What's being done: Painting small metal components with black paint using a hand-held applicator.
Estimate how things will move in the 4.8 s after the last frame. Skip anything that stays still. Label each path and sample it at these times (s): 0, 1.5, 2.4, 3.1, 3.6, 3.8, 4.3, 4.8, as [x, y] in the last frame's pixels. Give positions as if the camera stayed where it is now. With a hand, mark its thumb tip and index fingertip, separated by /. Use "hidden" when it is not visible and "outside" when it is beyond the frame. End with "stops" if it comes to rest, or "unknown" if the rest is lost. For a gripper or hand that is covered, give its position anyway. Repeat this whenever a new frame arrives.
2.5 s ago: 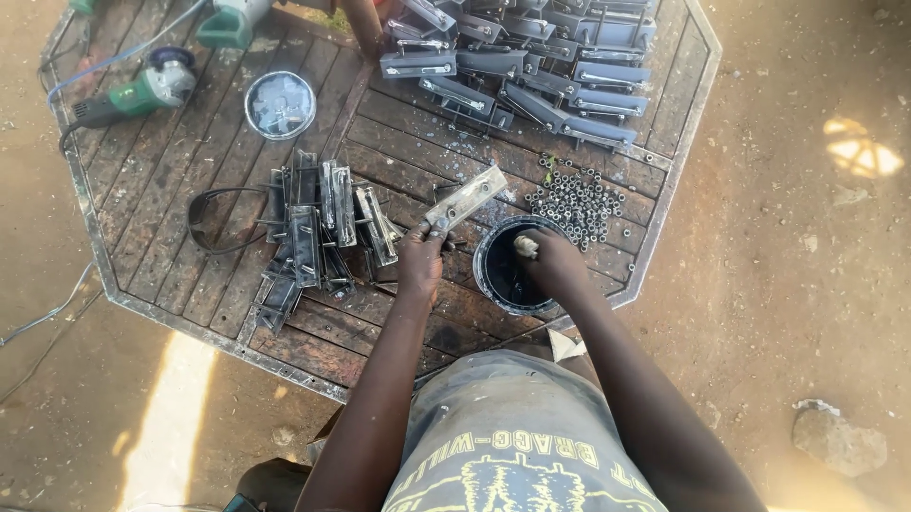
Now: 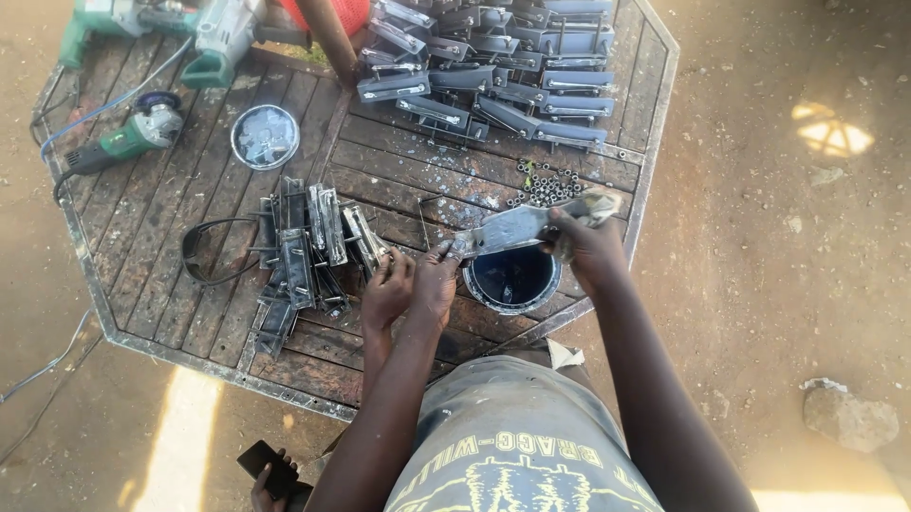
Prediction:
metal angle bracket with holes: [491, 236] [505, 248] [502, 247] [502, 251] [512, 260] [520, 272] [515, 264] [516, 260]
paintbrush with rag-wrapped handle: [552, 218] [606, 231] [564, 229] [545, 235] [618, 222] [581, 216] [568, 215] [551, 217]
left hand: [459, 243]/[465, 245] [460, 251]/[466, 250] [467, 249]/[475, 247] [466, 252]/[473, 250] [474, 264]/[477, 257] [486, 270]/[487, 259] [482, 264]/[487, 253] [477, 257]/[483, 248]
right hand: [554, 212]/[560, 211] [599, 229]/[616, 226] [559, 227]/[571, 223] [550, 231]/[563, 228] [613, 215]/[626, 217] [571, 208]/[584, 208] [563, 212]/[575, 210] [554, 209]/[566, 209]

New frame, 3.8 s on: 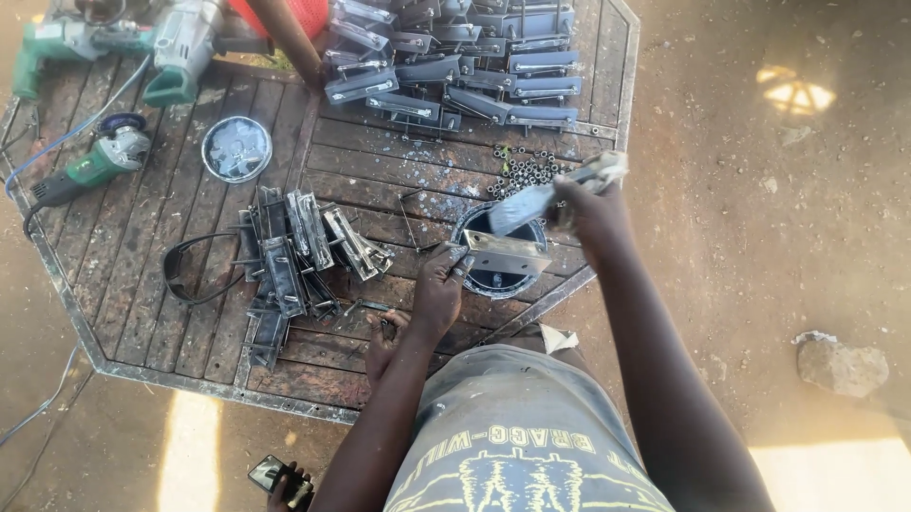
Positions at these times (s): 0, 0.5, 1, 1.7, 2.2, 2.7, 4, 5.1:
metal angle bracket with holes: [505, 253] [499, 246] [500, 242] [497, 244] [486, 245] [505, 244] [469, 237] [472, 210]
paintbrush with rag-wrapped handle: [558, 191] [546, 192] [529, 196] [537, 199] [580, 216] [537, 188] [514, 210] [469, 255]
left hand: [471, 255]/[472, 245] [466, 249]/[470, 238] [461, 243]/[466, 234] [464, 246]/[468, 237] [447, 248]/[450, 236] [460, 250]/[466, 238] [441, 252]/[441, 250] [449, 245]/[445, 247]
right hand: [547, 184]/[560, 183] [540, 189]/[552, 186] [530, 187]/[543, 186] [522, 202]/[535, 208] [567, 208]/[581, 207] [542, 181]/[549, 180] [515, 202]/[520, 198] [467, 247]/[461, 234]

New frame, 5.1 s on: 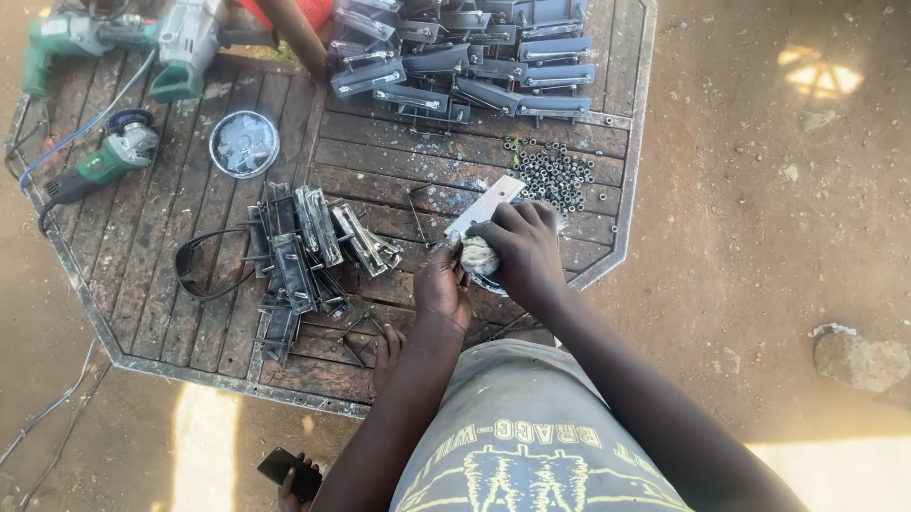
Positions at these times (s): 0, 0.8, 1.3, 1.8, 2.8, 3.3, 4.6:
metal angle bracket with holes: [484, 209] [476, 218] [479, 258] [449, 245] [464, 232] [456, 236] [455, 234]
paintbrush with rag-wrapped handle: [481, 256] [481, 251] [485, 232] [530, 220] [552, 217] [552, 232] [532, 215]
left hand: [460, 243]/[456, 246] [456, 253]/[456, 247] [456, 250]/[457, 252] [409, 267]/[421, 267] [422, 255]/[425, 250] [420, 264]/[428, 267] [422, 256]/[419, 262]
right hand: [479, 248]/[473, 235] [489, 242]/[481, 242] [484, 237]/[483, 228] [513, 218]/[526, 217] [546, 209]/[556, 221] [558, 217]/[562, 225] [539, 205]/[545, 210]

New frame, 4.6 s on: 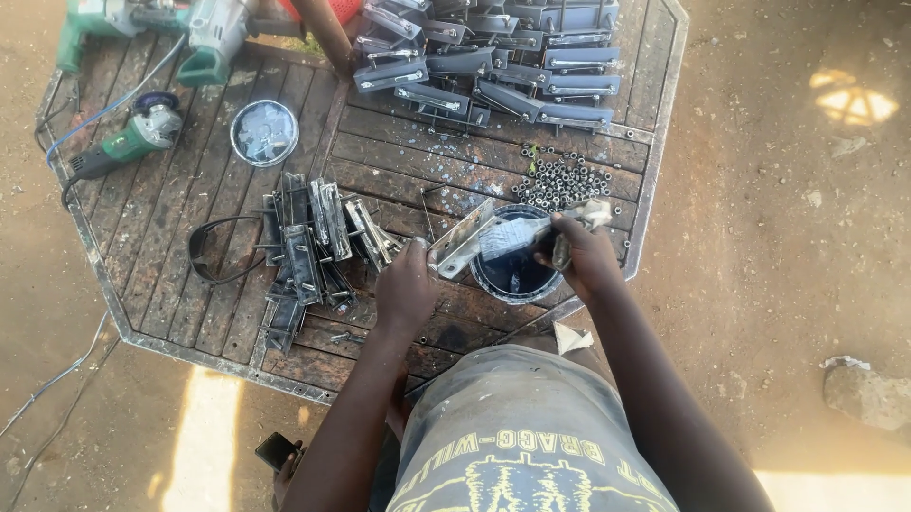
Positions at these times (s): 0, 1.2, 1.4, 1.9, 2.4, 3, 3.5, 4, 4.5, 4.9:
metal angle bracket with holes: [464, 239] [504, 235] [508, 240] [504, 243] [517, 242] [527, 236] [516, 238] [513, 226] [525, 225] [516, 217]
paintbrush with rag-wrapped handle: [544, 226] [605, 194] [607, 200] [611, 208] [566, 231] [577, 220] [597, 208] [616, 187] [569, 198] [658, 174]
left hand: [430, 259]/[427, 264] [462, 252]/[462, 251] [465, 255]/[466, 253] [459, 262]/[459, 261] [475, 252]/[475, 250] [481, 248]/[480, 247] [459, 244]/[469, 248] [457, 227]/[470, 232] [476, 214]/[487, 221] [460, 213]/[468, 220]
right hand: [551, 216]/[557, 222] [598, 183]/[611, 188] [606, 187]/[613, 192] [621, 195]/[629, 195] [577, 218]/[584, 214] [576, 209]/[586, 211] [604, 205]/[606, 197] [618, 187]/[614, 177] [569, 196]/[567, 187] [659, 178]/[656, 178]

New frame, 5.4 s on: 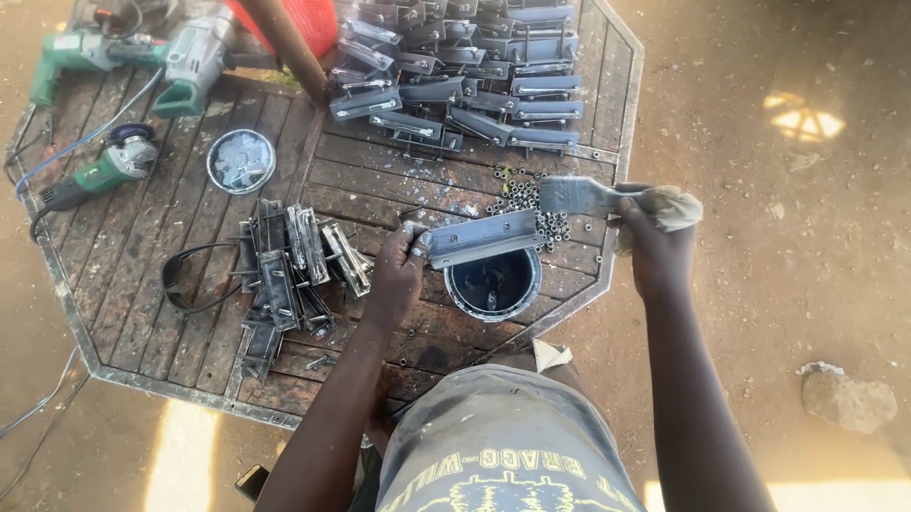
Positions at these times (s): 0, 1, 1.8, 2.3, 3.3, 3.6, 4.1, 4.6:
metal angle bracket with holes: [484, 239] [493, 250] [492, 246] [501, 250] [492, 248] [475, 238] [484, 223] [490, 228]
paintbrush with rag-wrapped handle: [615, 199] [532, 229] [574, 219] [544, 233] [569, 224] [614, 221] [528, 243] [596, 215]
left hand: [422, 237]/[434, 244] [445, 237]/[460, 245] [442, 240]/[449, 245] [461, 248]/[463, 250] [452, 245]/[457, 245] [424, 250]/[434, 257] [449, 266]/[449, 274] [461, 267]/[459, 275]
right hand: [613, 205]/[612, 192] [542, 224]/[539, 216] [579, 217]/[584, 213] [546, 223]/[555, 222] [568, 218]/[575, 214] [612, 216]/[616, 211] [539, 242]/[533, 228] [600, 219]/[600, 208]

